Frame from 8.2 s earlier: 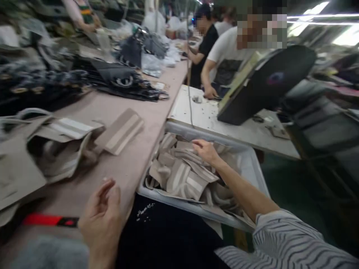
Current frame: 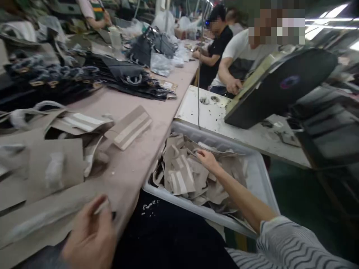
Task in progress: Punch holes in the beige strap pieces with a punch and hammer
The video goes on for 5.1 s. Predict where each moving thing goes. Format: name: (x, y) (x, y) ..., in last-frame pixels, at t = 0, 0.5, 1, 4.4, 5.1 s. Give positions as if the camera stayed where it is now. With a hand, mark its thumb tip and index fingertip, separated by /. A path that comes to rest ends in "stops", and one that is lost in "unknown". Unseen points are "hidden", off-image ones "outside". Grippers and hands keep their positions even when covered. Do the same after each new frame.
bunch of beige strap pieces: (185, 172) (192, 172) (176, 175) hidden outside
right hand: (196, 154)/(195, 154) (210, 171)/(210, 174) (180, 166)/(176, 160) outside outside

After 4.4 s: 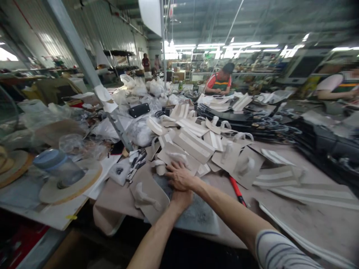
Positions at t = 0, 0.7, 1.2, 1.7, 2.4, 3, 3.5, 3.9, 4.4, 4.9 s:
small metal hole punch: (143, 175) (143, 175) (143, 175) (143, 175) (143, 175) (143, 175) (143, 175) (143, 175) (154, 172) (166, 168)
beige panel with wrapped handle: (149, 196) (149, 196) (164, 191) (185, 185) (241, 217) (223, 240) (258, 234) (208, 216) (208, 218) (210, 216)
gray plastic punching board: (194, 209) (194, 209) (194, 209) (173, 205) (186, 198) (191, 200) (195, 201) (186, 198) (180, 198) (180, 198)
bunch of beige strap pieces: (188, 149) (208, 136) (210, 142) stops
left hand: (191, 186)/(192, 186) (193, 190)/(195, 188) (194, 192)/(195, 187) (211, 238)/(213, 231) (216, 256)/(222, 246) (172, 187)/(171, 178) outside (174, 213)/(175, 212) (150, 174)/(145, 172) (174, 170)/(170, 167)
right hand: (170, 183)/(166, 176) (196, 157)/(189, 156) unknown

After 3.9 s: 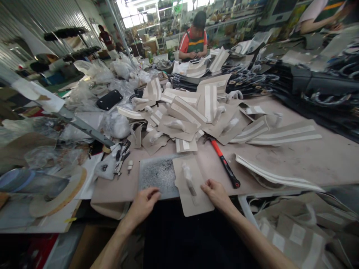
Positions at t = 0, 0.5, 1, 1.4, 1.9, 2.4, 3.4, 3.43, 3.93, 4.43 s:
red and black claw hammer: (223, 161) (223, 161) (223, 161) (223, 161) (223, 161) (223, 161) (222, 158) (222, 158) (229, 166) hidden
small metal hole punch: (130, 167) (139, 161) (148, 155) (178, 155) (177, 156) (183, 157) (186, 156) stops
beige panel with wrapped handle: (192, 185) (194, 186) (192, 184) (187, 190) (187, 190) (195, 187) stops
left hand: (158, 192)/(161, 191) (134, 165)/(129, 164) (152, 155)/(148, 153) (182, 155)/(181, 155) (181, 156)/(179, 156) (187, 156)/(184, 156) (189, 158)/(188, 156) (190, 159)/(188, 156) (190, 161)/(191, 159) (190, 162)/(191, 159)
right hand: (202, 186)/(207, 190) (206, 185)/(211, 189) (203, 171)/(203, 160) (194, 186)/(185, 174) (190, 188)/(179, 183) (197, 181)/(186, 178) (222, 166)/(224, 163) (222, 166)/(224, 163) (218, 159)/(221, 164) unknown

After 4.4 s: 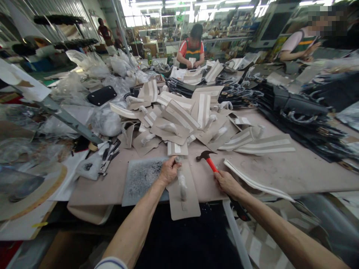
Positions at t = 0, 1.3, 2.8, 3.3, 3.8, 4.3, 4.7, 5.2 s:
red and black claw hammer: hidden (215, 170) (221, 177) (221, 177) (221, 177) (221, 177) (221, 177) (218, 183)
small metal hole punch: (177, 161) (178, 163) (169, 157) (172, 160) (169, 160) (173, 161) stops
left hand: (180, 164)/(181, 162) (180, 166)/(181, 164) (176, 159)/(174, 157) (177, 161)/(175, 160) (174, 160)/(172, 159) (177, 162)/(175, 160) (178, 163)/(177, 162) (178, 166)/(179, 164)

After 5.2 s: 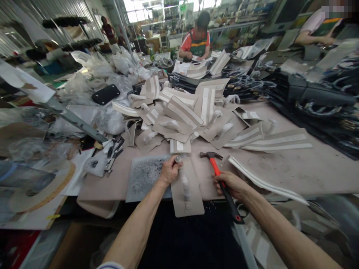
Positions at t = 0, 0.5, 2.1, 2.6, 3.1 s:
red and black claw hammer: (221, 182) (206, 170) (214, 175) stops
small metal hole punch: (177, 161) (178, 162) (165, 158) hidden hidden
beige panel with wrapped handle: (187, 188) (187, 188) (186, 195) (54, 250) hidden
left hand: (180, 165)/(181, 162) (180, 165)/(181, 164) (171, 157)/(171, 158) unknown
right hand: (214, 179)/(215, 178) (205, 168)/(210, 172) (189, 184)/(185, 185) (100, 234)/(92, 221) (160, 151)/(160, 149)

